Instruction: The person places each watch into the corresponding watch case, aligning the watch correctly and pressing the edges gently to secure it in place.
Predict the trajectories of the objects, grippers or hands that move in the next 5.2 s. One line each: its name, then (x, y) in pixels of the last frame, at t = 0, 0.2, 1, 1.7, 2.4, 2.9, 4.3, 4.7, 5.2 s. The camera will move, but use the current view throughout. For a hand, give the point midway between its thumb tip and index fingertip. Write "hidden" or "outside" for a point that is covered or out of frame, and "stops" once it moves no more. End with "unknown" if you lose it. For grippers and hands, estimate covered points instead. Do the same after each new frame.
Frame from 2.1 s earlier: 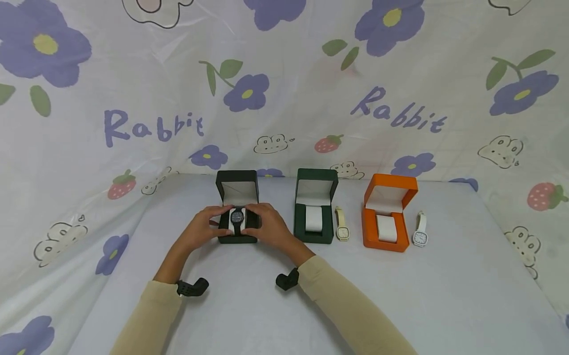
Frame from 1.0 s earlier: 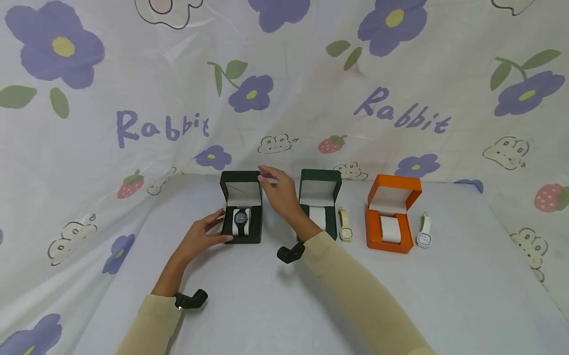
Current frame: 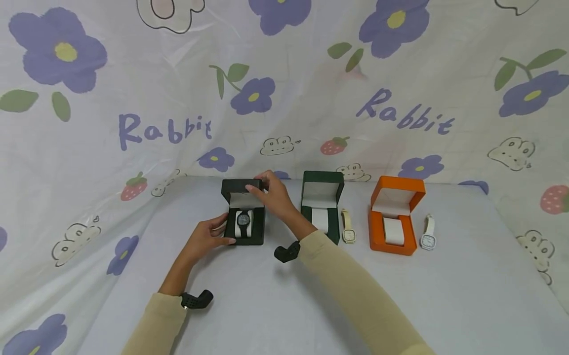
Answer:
left hand: (241, 222) (242, 222) (242, 223) (242, 224) (241, 225) (241, 225) (234, 218) (231, 212) (241, 207)
right hand: (259, 182) (258, 185) (256, 198) (255, 208) (256, 217) (257, 220) (260, 216) (272, 210) (296, 210)

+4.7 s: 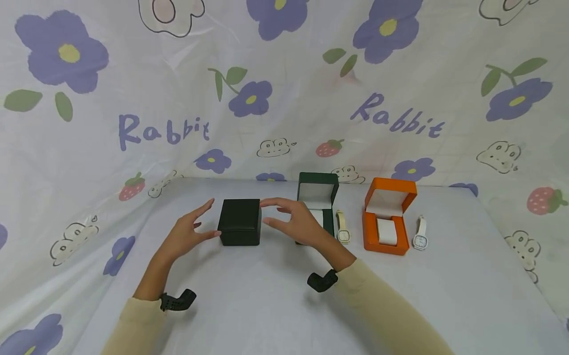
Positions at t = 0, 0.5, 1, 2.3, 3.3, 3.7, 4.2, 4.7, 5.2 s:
left hand: (228, 212) (238, 207) (260, 210) (299, 213) (307, 215) (311, 215) (313, 217) stops
right hand: (268, 210) (292, 210) (319, 209) (344, 204) (342, 220) (341, 229) (342, 226) (341, 227) (343, 221)

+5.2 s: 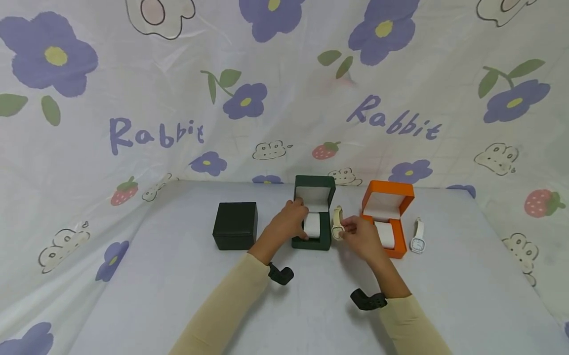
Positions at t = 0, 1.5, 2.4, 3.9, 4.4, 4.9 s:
cream square-faced watch: (338, 231) (334, 219) (335, 217) (328, 216) (326, 216) (323, 214)
right hand: (340, 224) (336, 212) (336, 210) (329, 208) stops

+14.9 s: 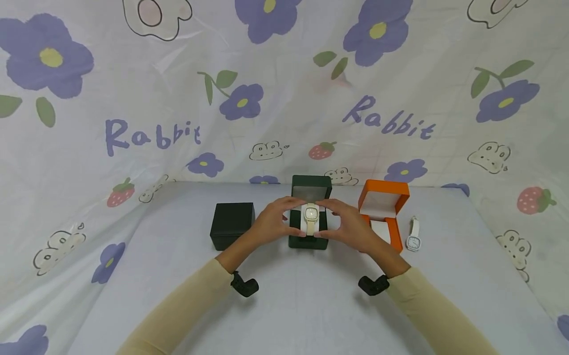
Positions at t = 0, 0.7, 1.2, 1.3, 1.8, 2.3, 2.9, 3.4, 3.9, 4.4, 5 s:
left hand: (308, 214) (308, 218) (308, 218) (308, 219) (308, 219) (306, 219) (306, 218) (300, 219) stops
right hand: (316, 215) (316, 218) (315, 220) (315, 220) (315, 221) (314, 221) (314, 221) (319, 211) (334, 175) (328, 172) (323, 172)

